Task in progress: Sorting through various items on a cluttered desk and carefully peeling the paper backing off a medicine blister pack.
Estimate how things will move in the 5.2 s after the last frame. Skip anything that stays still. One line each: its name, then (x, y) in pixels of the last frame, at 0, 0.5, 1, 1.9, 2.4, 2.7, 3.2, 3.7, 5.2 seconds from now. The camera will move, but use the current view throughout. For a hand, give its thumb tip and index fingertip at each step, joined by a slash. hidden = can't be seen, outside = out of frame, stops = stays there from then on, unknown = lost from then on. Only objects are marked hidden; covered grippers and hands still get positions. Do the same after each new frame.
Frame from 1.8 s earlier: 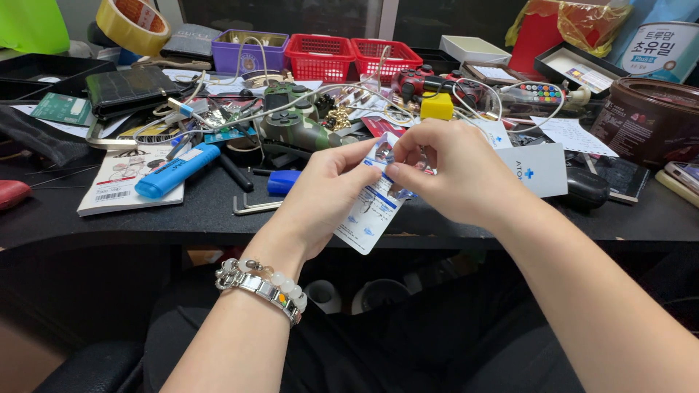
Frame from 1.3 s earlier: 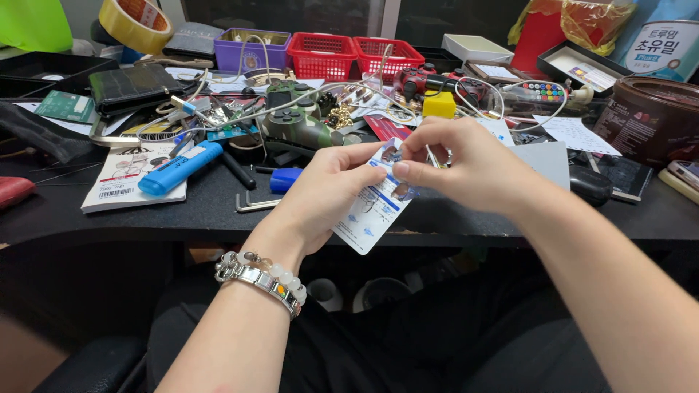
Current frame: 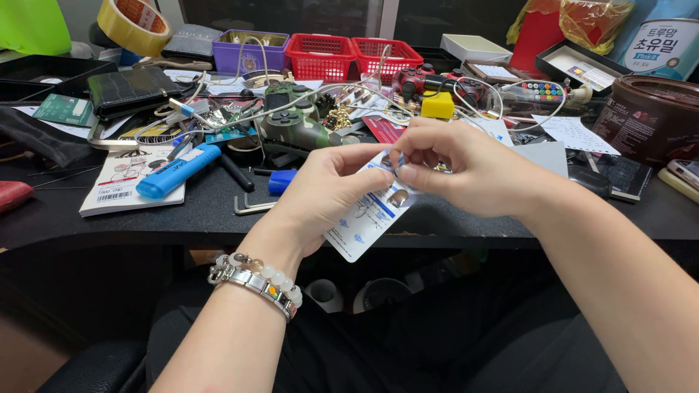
blue pill blister pack with white backing: (371, 205) (379, 196) (380, 186) (382, 193) (381, 199) (380, 200) (383, 194) (385, 193) (397, 163)
left hand: (405, 181)/(406, 146) (399, 179)/(403, 139) (394, 177)/(387, 130) (392, 174)/(389, 137) (386, 186)/(394, 150) (388, 187)/(397, 152) (391, 178)/(390, 143) (398, 166)/(395, 144) (387, 141)/(408, 147)
right hand: (398, 172)/(391, 178) (421, 150)/(413, 141) (426, 186)/(423, 180) (399, 169)/(396, 175) (400, 174)/(404, 175) (402, 172)/(404, 175) (421, 166)/(421, 167) (416, 165)/(419, 152) (434, 147)/(435, 128)

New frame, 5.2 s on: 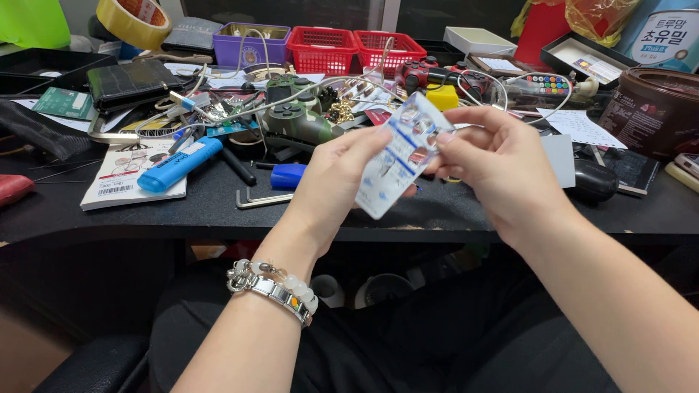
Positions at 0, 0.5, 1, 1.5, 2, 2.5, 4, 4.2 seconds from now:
blue pill blister pack with white backing: (401, 155) (396, 144) (384, 166) (383, 172) (383, 173) (382, 172) (393, 144) (400, 154)
left hand: (391, 132)/(413, 139) (392, 155)/(402, 142) (389, 144)/(401, 149) (388, 146)/(398, 163) (389, 146)/(396, 163) (390, 145)/(406, 151) (393, 134)/(380, 93) (372, 137)/(379, 97)
right hand: (439, 138)/(440, 120) (421, 154)/(417, 141) (398, 168)/(394, 161) (395, 173)/(395, 176) (399, 169)/(399, 174) (399, 174)/(398, 171) (380, 159)/(373, 147) (409, 155)/(394, 149)

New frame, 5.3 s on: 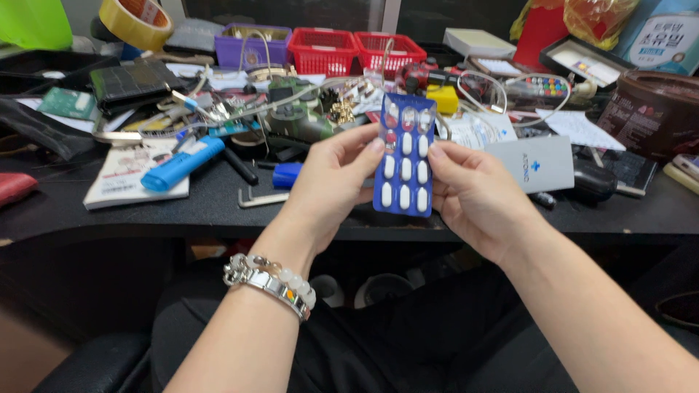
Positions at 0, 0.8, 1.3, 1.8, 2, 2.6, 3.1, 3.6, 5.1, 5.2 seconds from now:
blue pill blister pack with white backing: (405, 156) (393, 150) (397, 111) (400, 97) (406, 104) (396, 100) (398, 95) (403, 95) (411, 103) (412, 100)
left hand: (388, 138)/(393, 121) (369, 134)/(386, 143) (374, 99)/(393, 104) (377, 89)/(392, 90) (382, 97)/(401, 102) (377, 91)/(394, 94) (372, 83)/(389, 79) (371, 68)/(400, 73) (385, 49)/(420, 64) (389, 45)/(422, 63)
right hand: (428, 146)/(406, 145) (417, 143)/(408, 136) (415, 97)/(401, 99) (418, 86)/(410, 90) (409, 81)/(393, 88) (402, 78)/(379, 86) (402, 74)/(378, 80) (407, 75)/(384, 82) (413, 85)/(390, 88) (416, 80)/(392, 88)

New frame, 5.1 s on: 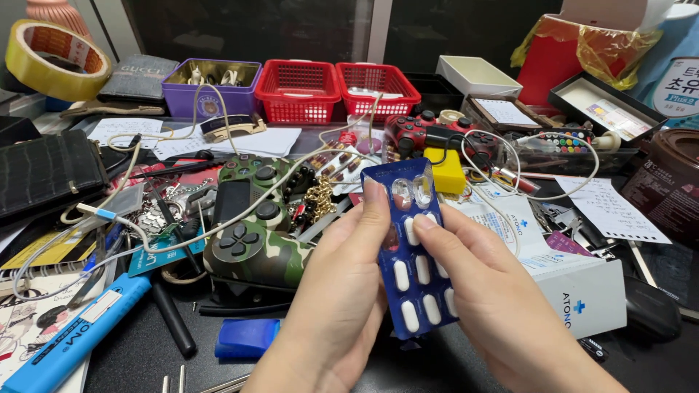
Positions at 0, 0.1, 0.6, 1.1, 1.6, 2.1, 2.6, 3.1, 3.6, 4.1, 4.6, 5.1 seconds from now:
blue pill blister pack with white backing: (413, 247) (414, 245) (412, 246) (408, 250) (414, 255) (415, 252) (414, 259) (415, 260) (409, 261) (409, 266) stops
left hand: (373, 181)/(423, 185) (379, 179)/(427, 190) (373, 179)/(419, 190) (369, 186)/(412, 201) (381, 188)/(427, 202) (381, 186)/(424, 187) (378, 181)/(414, 206) (376, 182)/(414, 201) (371, 184)/(411, 203) (370, 187)/(422, 201) (374, 190)/(415, 220) (371, 194)/(414, 221)
right hand: (415, 220)/(381, 209) (419, 212)/(384, 211) (425, 195)/(382, 212) (424, 203)/(384, 219) (431, 207)/(388, 224) (431, 205)/(407, 244) (428, 212)/(398, 242) (429, 214)/(400, 246) (422, 214)/(409, 258) (421, 217)/(384, 239) (428, 215)/(381, 228) (426, 221)/(390, 247)

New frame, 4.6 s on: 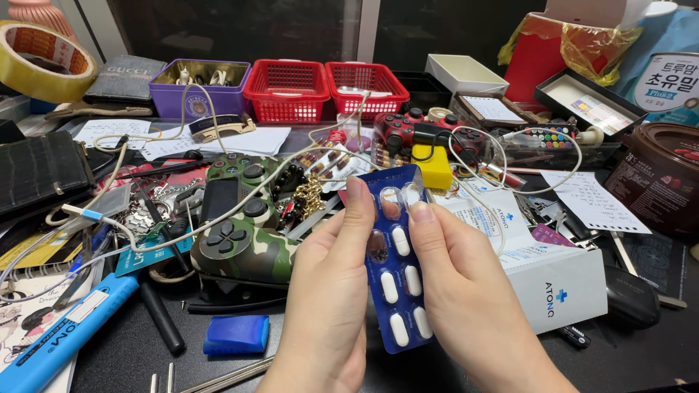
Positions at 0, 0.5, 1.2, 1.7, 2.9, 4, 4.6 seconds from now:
left hand: (359, 182)/(400, 210) (356, 186)/(400, 212) (354, 186)/(400, 210) (353, 181)/(398, 212) (355, 188)/(391, 196) (378, 197)/(401, 214) (376, 191)/(390, 214)
right hand: (413, 206)/(368, 220) (411, 211)/(377, 238) (408, 211)/(381, 243) (408, 209)/(391, 252) (407, 213)/(364, 212) (407, 215)/(371, 250) (410, 206)/(353, 220)

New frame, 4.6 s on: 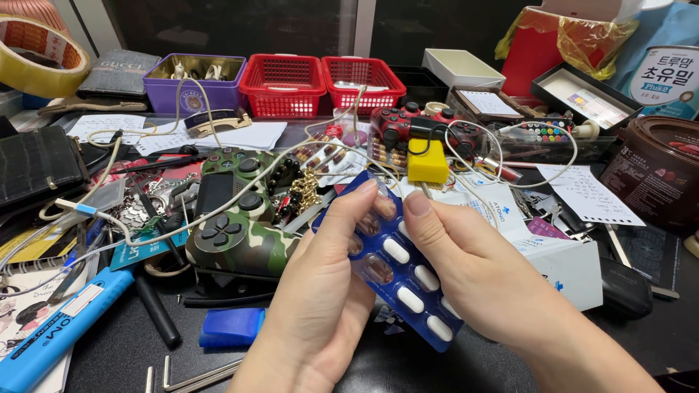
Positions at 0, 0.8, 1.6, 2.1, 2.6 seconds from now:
blue pill blister pack with white backing: (392, 260) (389, 261) (387, 263) (372, 270) (374, 272)
left hand: (370, 185)/(384, 207) (360, 194)/(372, 209) (358, 193)/(383, 212) (347, 171)/(379, 186) (332, 189)/(366, 198)
right hand: (403, 198)/(348, 214) (393, 205)/(349, 229) (394, 208)/(348, 213) (380, 209)/(344, 203) (389, 222)/(364, 203)

